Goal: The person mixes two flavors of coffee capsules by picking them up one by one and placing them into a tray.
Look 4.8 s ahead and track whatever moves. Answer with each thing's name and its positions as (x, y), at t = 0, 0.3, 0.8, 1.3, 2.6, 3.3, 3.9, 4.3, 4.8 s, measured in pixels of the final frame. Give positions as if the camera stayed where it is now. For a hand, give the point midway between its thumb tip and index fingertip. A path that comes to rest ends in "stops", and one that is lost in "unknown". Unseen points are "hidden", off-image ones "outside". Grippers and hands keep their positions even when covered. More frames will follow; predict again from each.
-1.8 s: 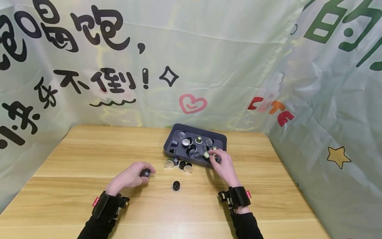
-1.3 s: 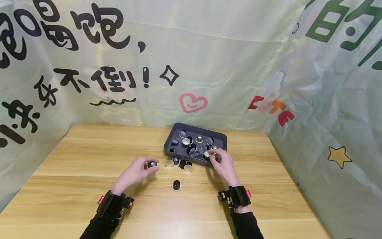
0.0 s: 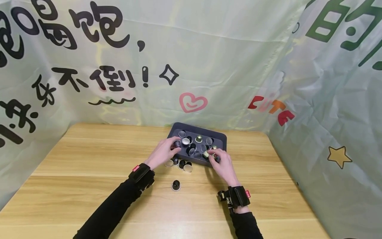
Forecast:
dark purple coffee capsule: (177, 144) (179, 146) (181, 147) (180, 153) stops
black coffee capsule: (176, 185) (176, 185) (176, 185) (176, 185) (176, 185) (176, 184) (176, 185) (176, 180) (183, 169)
left hand: (183, 145) (186, 146) (186, 146) (183, 149) (155, 160) stops
right hand: (212, 155) (211, 155) (211, 155) (210, 155) (176, 182) (174, 188) (175, 188) (176, 184) (184, 170)

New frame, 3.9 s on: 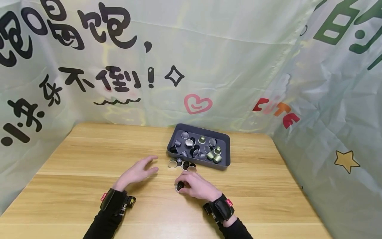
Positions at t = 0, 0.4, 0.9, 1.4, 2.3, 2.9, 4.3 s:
black coffee capsule: (180, 186) (180, 182) (188, 170) (209, 148) (223, 140) (221, 144) (222, 145)
right hand: (179, 190) (180, 185) (189, 172) (209, 149) (224, 141) (223, 144) (205, 150)

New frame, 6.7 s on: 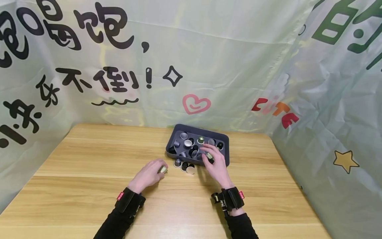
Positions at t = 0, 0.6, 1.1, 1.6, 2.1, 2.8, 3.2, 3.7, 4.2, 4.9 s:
green coffee capsule: (163, 170) (163, 166) (165, 162) (172, 153) (180, 148) (181, 150) (181, 151) stops
left hand: (168, 173) (169, 169) (172, 165) (179, 156) (188, 149) (188, 148) (186, 151) (184, 151) (164, 156) (159, 159)
right hand: (204, 153) (204, 154) (204, 154) (203, 154) (202, 155) (202, 156) (202, 156) (202, 157) (198, 166) (196, 172)

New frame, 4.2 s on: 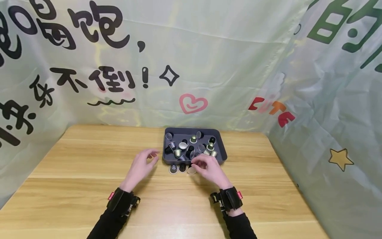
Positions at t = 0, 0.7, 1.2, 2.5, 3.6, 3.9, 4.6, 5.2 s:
black coffee capsule: (191, 170) (191, 170) (191, 170) (191, 171) (191, 177) (192, 176) (193, 171) (201, 142)
left hand: (161, 156) (156, 159) stops
right hand: (195, 166) (193, 172) (194, 172) (195, 173) (194, 180) (194, 180) (193, 174) (200, 144)

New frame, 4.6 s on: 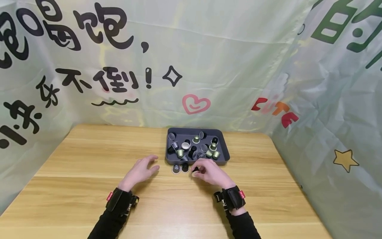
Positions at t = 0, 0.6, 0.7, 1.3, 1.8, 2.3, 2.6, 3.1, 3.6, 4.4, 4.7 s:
black coffee capsule: (196, 171) (203, 143) stops
dark purple coffee capsule: (176, 169) (176, 169) (176, 169) (176, 169) (176, 169) (176, 169) (176, 169) (176, 169) (176, 170) (172, 176) (169, 179)
right hand: (195, 174) (203, 144) (204, 143) (207, 144) (205, 152) stops

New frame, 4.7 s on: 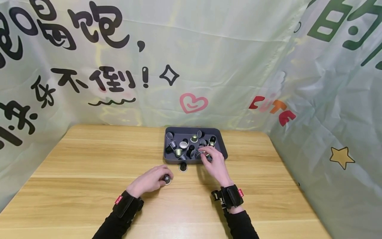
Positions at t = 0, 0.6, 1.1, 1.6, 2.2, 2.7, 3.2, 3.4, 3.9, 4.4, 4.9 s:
dark purple coffee capsule: (167, 179) (166, 167) (169, 155) (174, 158) stops
black coffee capsule: (183, 167) (183, 167) (183, 167) (183, 167) (183, 167) (183, 167) (183, 167) (183, 167) (188, 177) (188, 176) (191, 164)
left hand: (171, 182) (171, 170) (175, 156) (168, 153) (161, 159) stops
right hand: (203, 153) (203, 153) (201, 154) (200, 155) (189, 169) (191, 168) (187, 171) (187, 172) (187, 180) (187, 180) (191, 165)

